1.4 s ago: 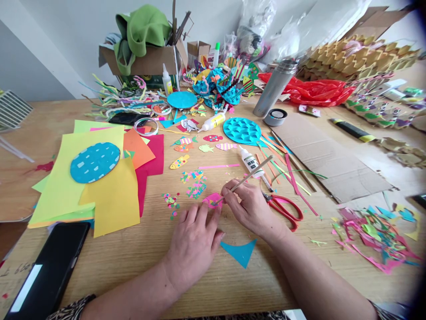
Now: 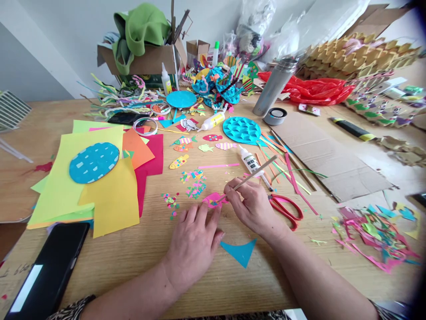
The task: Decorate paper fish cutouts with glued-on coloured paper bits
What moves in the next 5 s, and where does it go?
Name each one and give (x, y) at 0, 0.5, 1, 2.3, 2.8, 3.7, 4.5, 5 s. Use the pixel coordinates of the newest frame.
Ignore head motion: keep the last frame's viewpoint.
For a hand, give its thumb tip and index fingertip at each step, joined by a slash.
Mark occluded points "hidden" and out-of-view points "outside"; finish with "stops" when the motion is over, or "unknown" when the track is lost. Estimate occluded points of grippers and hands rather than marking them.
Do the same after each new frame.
thin wooden stick: (246, 180) (245, 179) (248, 183) (246, 185) (246, 186) (248, 187) (244, 189) (245, 185)
right hand: (228, 187)/(228, 198) (228, 187)/(229, 199) (223, 191)/(223, 200) (221, 193)/(220, 203) stops

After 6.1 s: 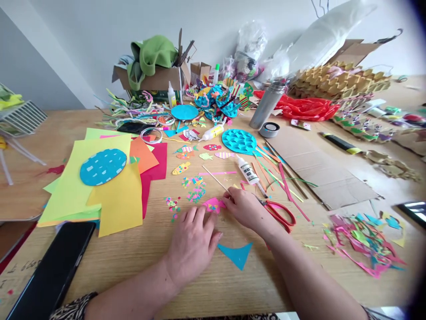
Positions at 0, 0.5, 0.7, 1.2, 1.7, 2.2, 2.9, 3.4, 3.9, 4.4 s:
thin wooden stick: (221, 185) (234, 182) (230, 185) (229, 186) (225, 188) (220, 192) (214, 193) (214, 195) stops
pink paper fish cutout: (214, 205) (209, 191) (204, 193) (201, 201) (211, 215) (212, 220) (207, 216) stops
left hand: (218, 232)/(217, 214) (196, 197)/(196, 193) (199, 198)/(201, 201) (197, 198)/(199, 208) (207, 209)/(207, 221) (210, 213)/(206, 226) (207, 207)/(207, 220) stops
right hand: (226, 198)/(226, 203) (221, 186)/(226, 195) (216, 189)/(221, 197) (214, 192)/(218, 200) (213, 202)/(213, 206) (211, 207)/(216, 214) (213, 209)/(211, 213) (212, 212)/(213, 215) stops

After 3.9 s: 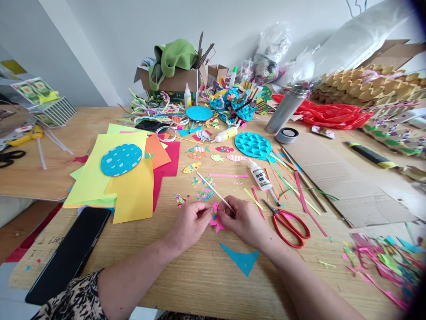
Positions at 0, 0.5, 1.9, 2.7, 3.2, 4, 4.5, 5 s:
thin wooden stick: (222, 198) (222, 197) (227, 197) (237, 191) (231, 194) (242, 187) (231, 192) (230, 192)
pink paper fish cutout: (216, 217) (216, 217) (217, 219) (215, 204) (216, 213) (210, 203) (212, 205) (212, 206)
left hand: (217, 209)/(217, 221) (218, 208)/(217, 221) (216, 213)/(212, 220) (211, 200)/(209, 208) (214, 208)/(214, 214) (215, 206)/(216, 209) (217, 209)/(217, 213) (217, 210)/(217, 212)
right hand: (222, 213)/(224, 218) (223, 214)/(222, 217) (222, 212)/(226, 221) (226, 200)/(230, 211) (228, 213)/(231, 219) (223, 199)/(223, 193) (216, 207)/(218, 211) (217, 208)/(217, 213)

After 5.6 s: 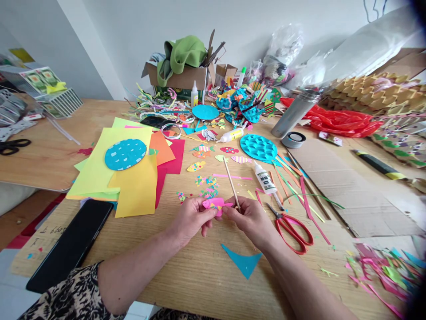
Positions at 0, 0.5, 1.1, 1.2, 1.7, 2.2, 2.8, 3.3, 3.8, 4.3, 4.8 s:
thin wooden stick: (235, 194) (234, 194) (235, 194) (235, 194) (235, 195) (236, 195) (283, 186) (303, 195) (278, 185) (267, 218) (260, 192)
left hand: (221, 210)/(220, 214) (222, 211)/(219, 214) (221, 211)/(220, 214) (221, 211)/(220, 214) (221, 212)/(220, 215) (222, 211)/(221, 214) (219, 207)/(218, 210) (225, 215)/(224, 218) (213, 213)/(216, 212) (219, 216)/(219, 219) (217, 217)/(217, 220)
right hand: (220, 207)/(220, 213) (221, 207)/(221, 214) (220, 209)/(221, 213) (220, 209)/(221, 213) (220, 208)/(222, 214) (222, 205)/(221, 212) (268, 188)/(249, 192) (270, 185)/(253, 184) (254, 186)/(242, 198) (248, 193)/(237, 191) (248, 191)/(240, 193)

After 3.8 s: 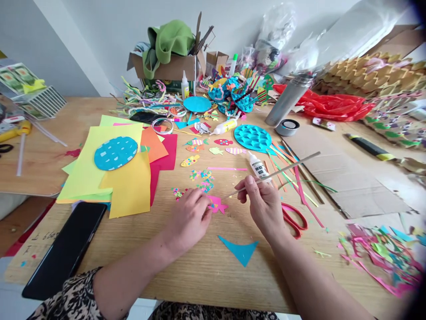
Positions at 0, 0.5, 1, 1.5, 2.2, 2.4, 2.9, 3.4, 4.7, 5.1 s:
thin wooden stick: (272, 174) (261, 208) (254, 182) (217, 204) (215, 204) (215, 205) (215, 204) (214, 201) (226, 191) (227, 195)
left hand: (209, 206)/(212, 205) (214, 209)/(215, 212) (213, 210)/(213, 213) (209, 214)/(217, 212) (201, 216)/(214, 214) (202, 216)/(214, 215) (202, 216)/(215, 212) (203, 216)/(213, 212) (205, 216)/(215, 212) (208, 216)/(216, 211)
right hand: (247, 176)/(236, 190) (241, 184)/(231, 182) (242, 182)/(235, 184) (223, 204)/(224, 208) (223, 204)/(224, 208) (222, 204)/(224, 208) (220, 205)/(224, 205) (220, 204)/(224, 205) (228, 199)/(224, 202) (231, 203)/(225, 208)

